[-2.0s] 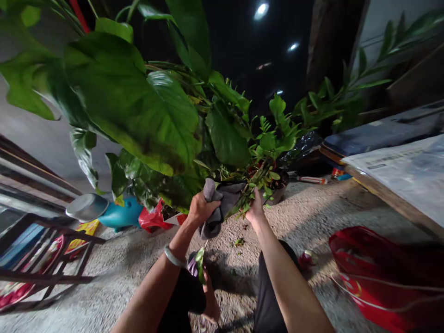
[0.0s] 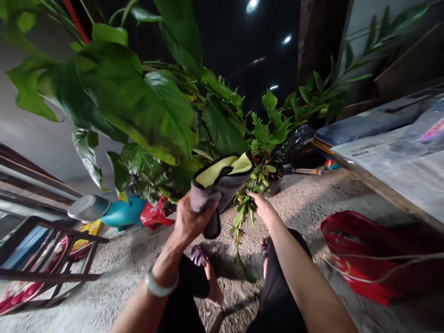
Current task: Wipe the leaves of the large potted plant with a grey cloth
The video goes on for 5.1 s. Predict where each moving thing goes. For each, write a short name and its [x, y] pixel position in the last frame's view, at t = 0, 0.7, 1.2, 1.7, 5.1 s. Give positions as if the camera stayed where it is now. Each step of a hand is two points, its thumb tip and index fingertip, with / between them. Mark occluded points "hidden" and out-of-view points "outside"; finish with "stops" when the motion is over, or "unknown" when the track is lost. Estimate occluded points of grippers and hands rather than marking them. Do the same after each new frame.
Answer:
grey cloth with yellow-green lining: [219, 185] [231, 236] [231, 241] [225, 260] [230, 176]
left hand: [217, 201]/[213, 195] [222, 239]/[224, 231] [215, 244]/[223, 232] [211, 248]/[221, 239] [224, 199]/[223, 194]

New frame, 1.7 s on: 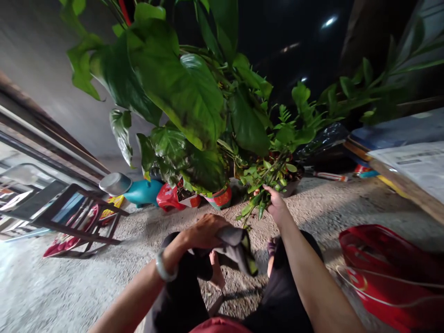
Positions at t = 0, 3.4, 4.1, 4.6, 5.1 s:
grey cloth with yellow-green lining: [236, 248] [250, 168] [246, 225] [242, 230] [203, 215]
left hand: [223, 234]/[234, 228] [242, 190]/[240, 185] [230, 233]/[237, 223] [227, 239]/[235, 230] [204, 224]/[204, 215]

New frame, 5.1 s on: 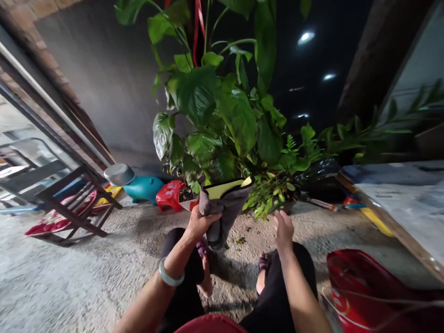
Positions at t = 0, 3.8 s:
grey cloth with yellow-green lining: [222, 208] [247, 186]
left hand: [223, 214]/[221, 209] [219, 180]/[223, 179]

